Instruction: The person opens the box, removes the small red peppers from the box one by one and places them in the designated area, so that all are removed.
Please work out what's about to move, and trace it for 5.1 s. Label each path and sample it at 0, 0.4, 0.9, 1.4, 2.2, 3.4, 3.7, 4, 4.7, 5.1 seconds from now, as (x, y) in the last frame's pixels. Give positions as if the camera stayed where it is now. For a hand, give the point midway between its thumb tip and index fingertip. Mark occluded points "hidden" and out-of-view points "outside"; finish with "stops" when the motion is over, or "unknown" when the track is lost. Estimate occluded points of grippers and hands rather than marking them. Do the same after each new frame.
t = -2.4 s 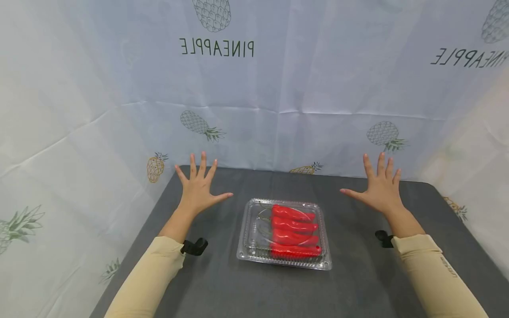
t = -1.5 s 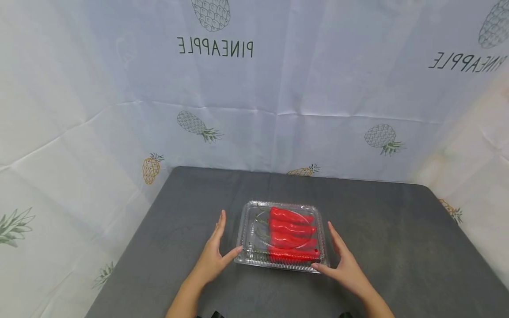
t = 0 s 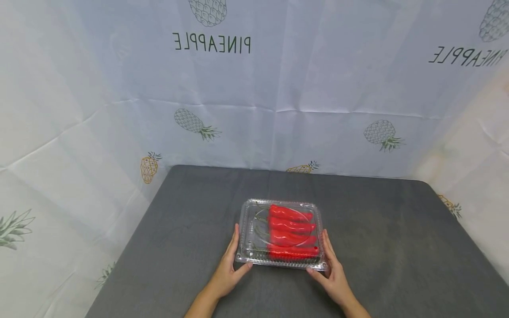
right hand: (316, 252) (315, 252) (320, 254) (321, 257) (321, 256) (326, 254) (325, 255) (324, 254) (323, 249) (318, 223)

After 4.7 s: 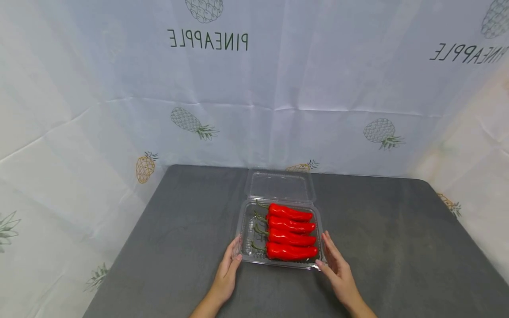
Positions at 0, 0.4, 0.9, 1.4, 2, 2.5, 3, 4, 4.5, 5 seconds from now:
small red pepper: (289, 212) (289, 212) (289, 212) (289, 212) (289, 211) (288, 211) (289, 210) (288, 210) (289, 206) (303, 190)
right hand: (322, 250) (317, 224) (303, 216) (296, 216) (292, 216) (292, 217) (292, 215) (285, 213) (287, 203) (306, 188)

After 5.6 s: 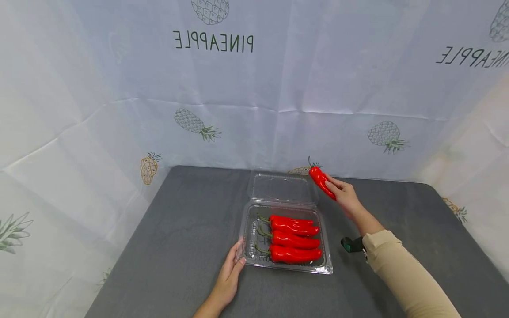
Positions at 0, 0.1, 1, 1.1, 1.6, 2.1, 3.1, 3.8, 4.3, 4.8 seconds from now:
small red pepper: (322, 182) (324, 180) (329, 187) (327, 190) stops
right hand: (328, 178) (330, 177) (335, 183) (333, 185) (334, 192) (335, 190) (320, 192) (295, 219) (288, 228) (290, 227)

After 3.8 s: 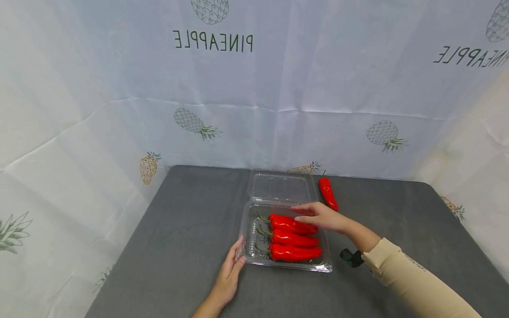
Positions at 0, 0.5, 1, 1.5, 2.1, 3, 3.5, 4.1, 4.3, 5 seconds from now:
small red pepper: (293, 225) (293, 225) (292, 225) (293, 225) (294, 225) (296, 218) (307, 209) (317, 199) (324, 194) (341, 188)
right hand: (295, 217) (288, 227) (290, 226) (293, 228) (294, 225) (290, 220) (295, 200) (315, 193) (324, 187) (345, 180)

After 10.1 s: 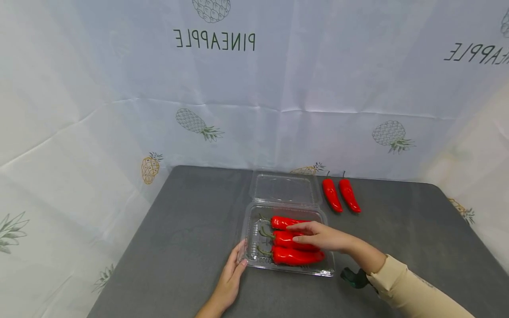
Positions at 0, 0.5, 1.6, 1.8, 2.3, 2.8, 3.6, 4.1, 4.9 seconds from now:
small red pepper: (297, 242) (295, 240) (296, 241) (296, 240) (297, 234) (297, 233) (298, 238) (300, 233) (304, 229)
right hand: (291, 238) (289, 243) (295, 244) (295, 244) (287, 237) (287, 229) (291, 233) (293, 228) (298, 223)

